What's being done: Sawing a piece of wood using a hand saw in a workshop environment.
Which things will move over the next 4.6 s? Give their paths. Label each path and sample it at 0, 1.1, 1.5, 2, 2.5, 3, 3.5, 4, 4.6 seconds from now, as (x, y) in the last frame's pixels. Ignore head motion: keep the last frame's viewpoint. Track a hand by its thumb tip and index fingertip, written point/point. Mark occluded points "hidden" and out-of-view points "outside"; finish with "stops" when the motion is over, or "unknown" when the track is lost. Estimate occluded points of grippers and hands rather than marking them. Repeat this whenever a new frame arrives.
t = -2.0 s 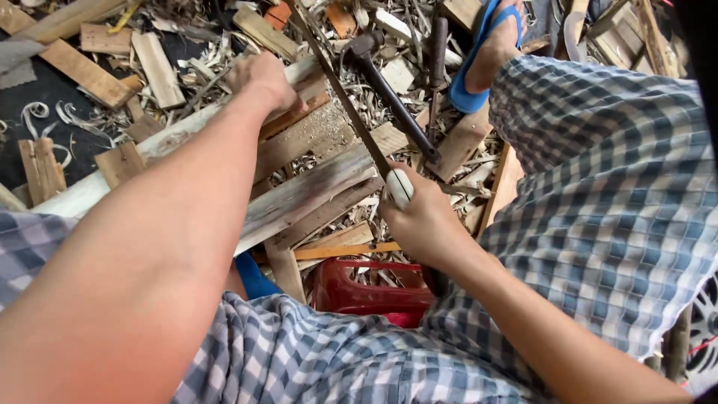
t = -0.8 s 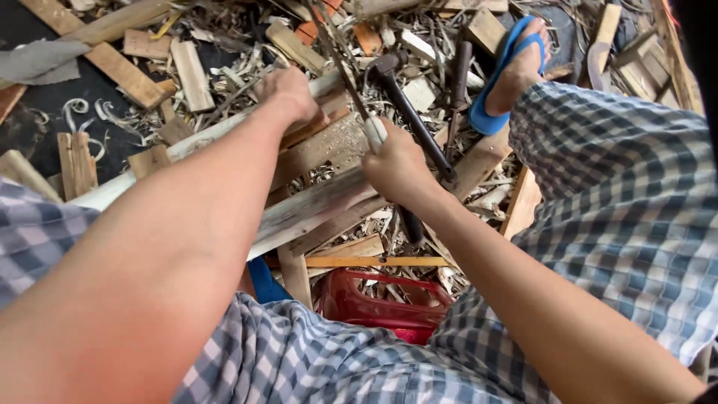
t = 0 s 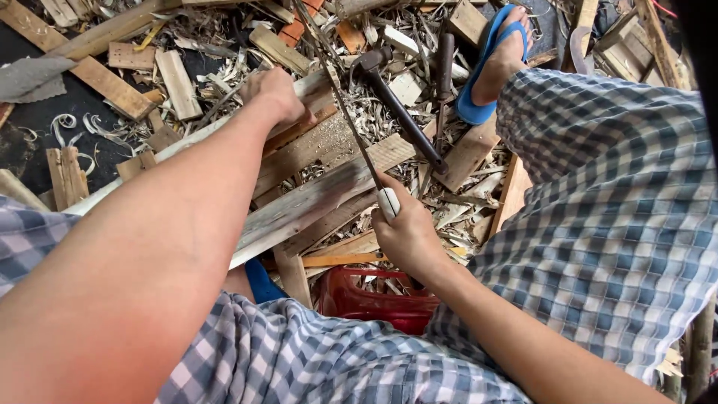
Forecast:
hand saw with white and black handle: (374, 174) (374, 171) (374, 177) (376, 179) (377, 179) (377, 181) (376, 181) (376, 174) (381, 162)
left hand: (289, 119)/(282, 100) (302, 113)/(282, 100) (299, 120)/(287, 107) (300, 120)/(289, 110) (301, 121)/(290, 111) (308, 119)/(289, 107) (304, 121)/(290, 109) (301, 120)/(290, 111) (299, 117)/(289, 110)
right hand: (375, 216)/(374, 173) (386, 220)/(376, 184) (384, 225)/(378, 184) (383, 230)/(378, 184) (383, 230)/(379, 190) (386, 229)/(381, 190) (386, 228)/(380, 186) (386, 225)/(381, 186) (398, 217)/(392, 185)

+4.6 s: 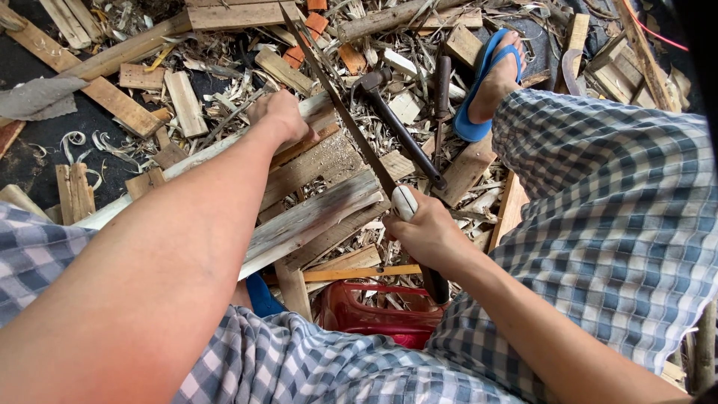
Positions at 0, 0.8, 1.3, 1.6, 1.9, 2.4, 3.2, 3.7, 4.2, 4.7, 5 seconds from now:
hand saw with white and black handle: (381, 175) (375, 165) (377, 164) (376, 167) (377, 170) (378, 172) (384, 179) (385, 184) (381, 181) (387, 177) (357, 127)
left hand: (301, 132)/(292, 124) (301, 132)/(294, 124) (306, 134)/(294, 124) (302, 133)/(293, 124) (311, 128)/(292, 114) (318, 138)/(288, 121) (306, 137)/(293, 120) (292, 137)/(291, 124) (292, 132)/(285, 120) (308, 135)/(286, 116) (308, 136)/(295, 120)
right hand: (399, 229)/(393, 197) (385, 220)/(379, 166) (384, 218)/(376, 166) (381, 223)/(373, 170) (384, 220)/(378, 173) (387, 216)/(380, 184) (387, 217)/(383, 206) (393, 227)/(384, 212) (387, 221)/(378, 202) (394, 222)/(388, 210) (361, 178)/(357, 162)

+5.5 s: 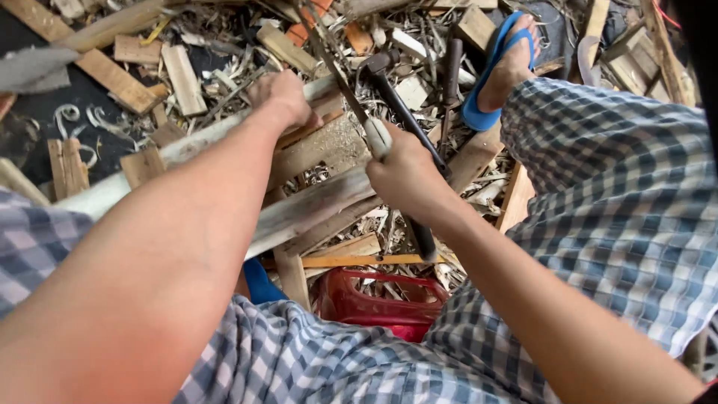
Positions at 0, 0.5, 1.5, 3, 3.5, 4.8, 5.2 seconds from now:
hand saw with white and black handle: (367, 121) (369, 122) (374, 136) (388, 176) (385, 174) (365, 137) (353, 102)
left hand: (309, 119)/(293, 104) (310, 118)/(291, 101) (327, 120)/(291, 100) (323, 127)/(291, 107) (317, 121)/(283, 102) (321, 126)/(292, 109) (311, 125)/(302, 110)
right hand: (373, 170)/(363, 151) (380, 179)/(371, 165) (380, 183)/(371, 164) (395, 219)/(392, 211) (392, 214)/(385, 206) (376, 187)/(368, 164) (354, 151)/(359, 126)

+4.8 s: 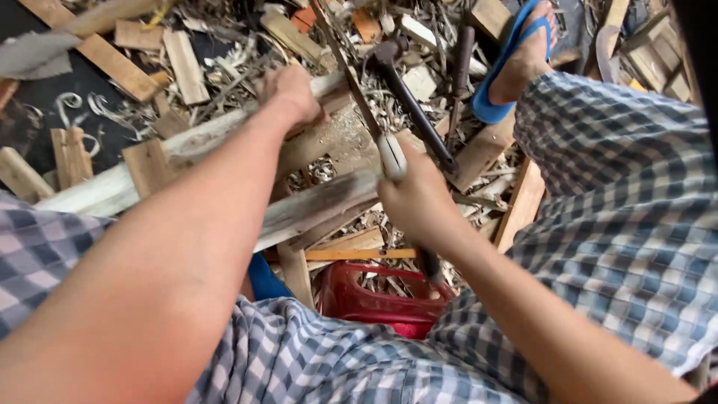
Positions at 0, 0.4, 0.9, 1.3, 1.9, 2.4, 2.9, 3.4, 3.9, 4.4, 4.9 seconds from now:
hand saw with white and black handle: (377, 134) (364, 97) (382, 164) (384, 172) (386, 164) (388, 163) (389, 141) (390, 146) (378, 117) (380, 129) (378, 130)
left hand: (332, 121)/(303, 103) (322, 120)/(313, 105) (305, 118)/(303, 112) (310, 114)/(305, 112) (299, 112)/(298, 97) (308, 112)/(305, 100) (320, 112)/(307, 101) (307, 104)/(304, 95) (324, 110)/(310, 97) (309, 111)/(304, 93) (325, 108)/(303, 86)
right hand: (388, 185)/(379, 162) (365, 147)/(370, 122) (387, 207)/(383, 165) (386, 225)/(384, 176) (381, 204)/(385, 158) (388, 203)/(394, 156) (391, 188)/(390, 135) (393, 193)/(392, 139) (382, 166)/(376, 138) (384, 171)/(378, 143) (387, 178)/(387, 129)

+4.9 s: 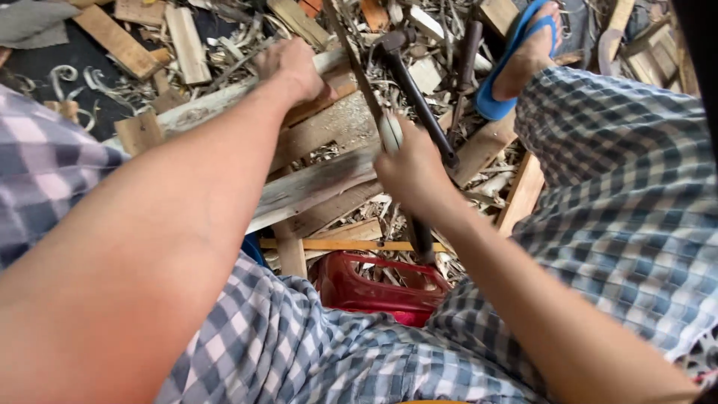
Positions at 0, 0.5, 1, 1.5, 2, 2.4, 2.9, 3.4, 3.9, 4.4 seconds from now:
hand saw with white and black handle: (379, 116) (392, 151) (402, 169) (401, 173) (402, 159) (409, 171) (406, 178) (403, 167) (393, 154) (391, 144)
wooden frame of pale poles and slats: (200, 112) (210, 120) (216, 131) (209, 123) (210, 119) (216, 115) (213, 126) (210, 125) (206, 122) (209, 113)
left hand: (324, 96)/(303, 73) (324, 100)/(301, 83) (314, 103)/(300, 90) (313, 96)/(298, 82) (316, 90)/(299, 71) (319, 96)/(305, 80) (319, 106)/(304, 87) (313, 100)/(298, 84) (307, 102)/(295, 82) (310, 98)/(299, 77)
right hand: (387, 163)/(388, 116) (391, 186)/(382, 155) (397, 203)/(392, 169) (407, 208)/(397, 173) (403, 198)/(391, 163) (409, 208)/(398, 172) (406, 211)/(406, 168) (405, 206)/(395, 168) (391, 189)/(394, 148) (392, 183)/(393, 142)

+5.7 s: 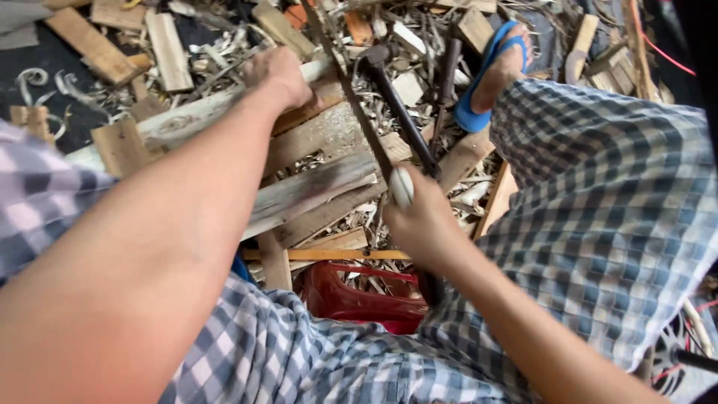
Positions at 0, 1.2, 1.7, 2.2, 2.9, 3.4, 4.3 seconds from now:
hand saw with white and black handle: (385, 163) (362, 108) (362, 105) (367, 126) (418, 130) (409, 129) (424, 126)
wooden frame of pale poles and slats: (188, 118) (194, 117) (198, 119) (195, 125) (168, 112) (161, 110) (224, 115)
left hand: (299, 101)/(287, 79) (303, 101)/(280, 74) (315, 108)/(291, 80) (326, 113)/(294, 86) (317, 102)/(294, 77) (320, 101)/(297, 54) (313, 91)/(326, 73)
right hand: (386, 201)/(376, 166) (361, 158)/(372, 116) (370, 151)/(363, 142) (371, 167)/(369, 159) (411, 169)/(414, 140) (404, 169)/(414, 122) (412, 164)/(427, 123)

